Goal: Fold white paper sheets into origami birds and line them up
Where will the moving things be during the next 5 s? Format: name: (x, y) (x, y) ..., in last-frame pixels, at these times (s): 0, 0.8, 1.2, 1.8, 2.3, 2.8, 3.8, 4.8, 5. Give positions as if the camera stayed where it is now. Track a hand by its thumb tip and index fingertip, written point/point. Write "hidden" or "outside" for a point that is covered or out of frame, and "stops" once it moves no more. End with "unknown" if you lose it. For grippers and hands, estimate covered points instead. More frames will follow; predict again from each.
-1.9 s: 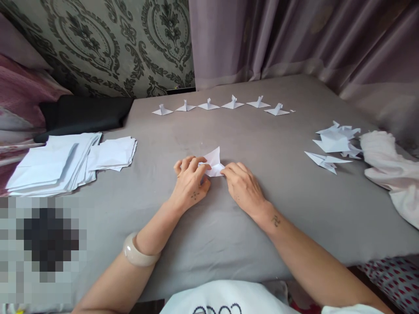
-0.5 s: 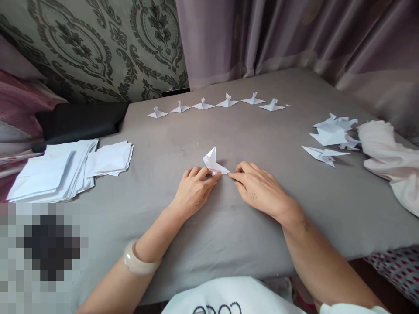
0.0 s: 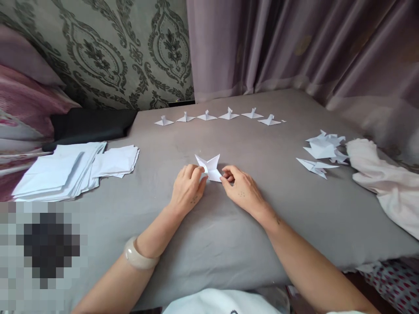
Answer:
white folded paper bird: (210, 168) (205, 168) (206, 176) (211, 174) (211, 185) (212, 184) (215, 180) (209, 169) (209, 168)
left hand: (204, 176)/(206, 173) (196, 168)/(197, 173) (198, 170)/(197, 168) (206, 175)/(207, 175) (210, 179)/(207, 183) (212, 181)/(208, 173) (215, 183)/(210, 180) (205, 170)/(206, 173) (205, 171)/(206, 168)
right hand: (223, 179)/(222, 173) (221, 173)/(226, 163) (217, 177)/(215, 174) (220, 174)/(217, 172) (214, 179)/(214, 177) (213, 179)/(217, 177) (215, 177)/(213, 177) (213, 170)/(211, 169) (214, 170)/(212, 166)

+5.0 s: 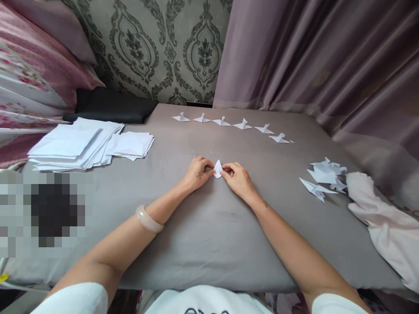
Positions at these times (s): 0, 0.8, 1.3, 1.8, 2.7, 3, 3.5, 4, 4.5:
left hand: (214, 171)/(215, 169) (210, 175)/(217, 176) (213, 172)/(213, 170) (217, 170)/(217, 171) (211, 180)/(216, 176) (213, 173)/(214, 175) (214, 173)/(212, 174) (212, 178)/(219, 180) (216, 174)/(214, 169)
right hand: (222, 172)/(221, 169) (227, 176)/(219, 175) (222, 174)/(222, 166) (222, 171)/(225, 160) (226, 181)/(220, 177) (224, 174)/(222, 176) stops

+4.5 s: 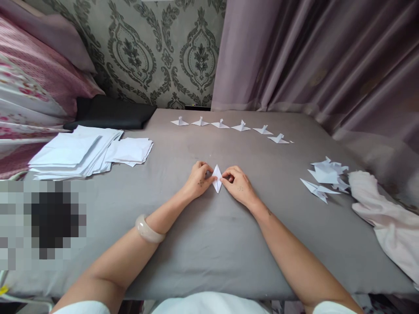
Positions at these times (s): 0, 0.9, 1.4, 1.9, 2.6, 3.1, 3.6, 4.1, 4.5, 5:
white folded paper bird: (217, 179) (220, 171) (223, 171) (221, 171) (219, 174) (219, 176) (220, 179) (221, 179) (221, 183) (217, 177)
left hand: (215, 177)/(213, 172) (221, 174)/(216, 167) (219, 174)/(221, 169) (219, 172)/(220, 170) (221, 176)/(218, 170) (221, 175)/(220, 173) (223, 177)/(222, 177) (226, 177)/(222, 180) (226, 179)/(223, 183) (219, 172)/(216, 175)
right hand: (221, 179)/(222, 178) (224, 171)/(223, 172) (227, 169)/(223, 172) (224, 171)/(222, 172) (220, 177)/(217, 174) (221, 175)/(222, 172) (224, 170)/(224, 171) (224, 172)/(223, 174) (225, 171)/(222, 173) (220, 174)/(221, 171)

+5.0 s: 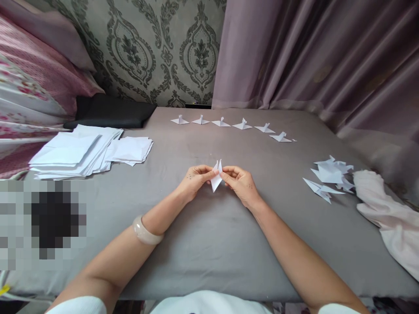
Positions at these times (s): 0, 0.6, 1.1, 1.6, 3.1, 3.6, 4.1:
left hand: (219, 172)/(217, 174) (212, 178)/(217, 174) (215, 180)/(217, 180) (215, 176)/(214, 179) (214, 184)/(216, 188) (216, 178)/(215, 178) (224, 177)/(219, 168)
right hand: (220, 173)/(222, 171) (224, 179)/(221, 178) (225, 180)/(223, 183) (225, 177)/(225, 182) (233, 186)/(223, 187) (230, 183)/(224, 182) (225, 176)/(225, 177)

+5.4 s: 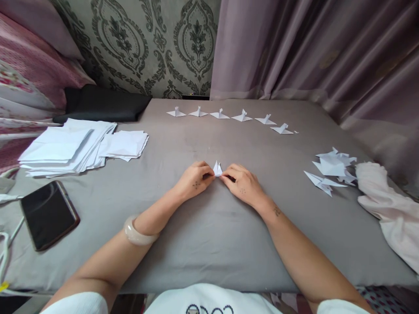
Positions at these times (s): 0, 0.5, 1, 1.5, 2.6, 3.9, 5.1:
left hand: (213, 176)/(215, 178) (214, 173)/(211, 177) (214, 173)/(211, 177) (212, 172)/(213, 172) (206, 178)/(214, 179) (216, 176)/(216, 177) (206, 174)/(212, 160)
right hand: (223, 177)/(222, 180) (222, 173)/(223, 177) (221, 173)/(223, 178) (222, 173)/(222, 174) (230, 180)/(219, 180) (220, 179)/(219, 177) (230, 176)/(225, 168)

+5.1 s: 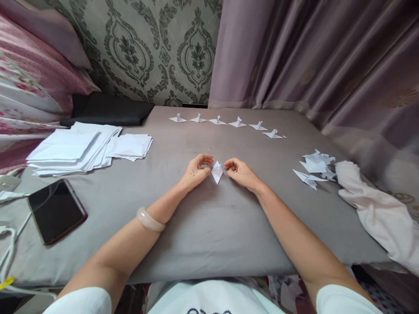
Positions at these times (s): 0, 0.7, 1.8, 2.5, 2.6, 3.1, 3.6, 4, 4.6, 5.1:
left hand: (208, 172)/(214, 159) (221, 170)/(220, 170) (221, 173)/(224, 174) (222, 172)/(223, 175) (223, 172)/(223, 175) (222, 172)/(224, 175) (223, 172)/(225, 176) (222, 172)/(226, 177) (220, 169)/(224, 173) (216, 172)/(216, 170)
right hand: (229, 173)/(225, 167) (226, 172)/(222, 169) (221, 168)/(222, 173) (221, 169)/(224, 174) (221, 168)/(224, 174) (222, 170)/(225, 175) (224, 172)/(228, 176) (225, 172)/(229, 174) (224, 170)/(223, 169) (227, 167)/(223, 166)

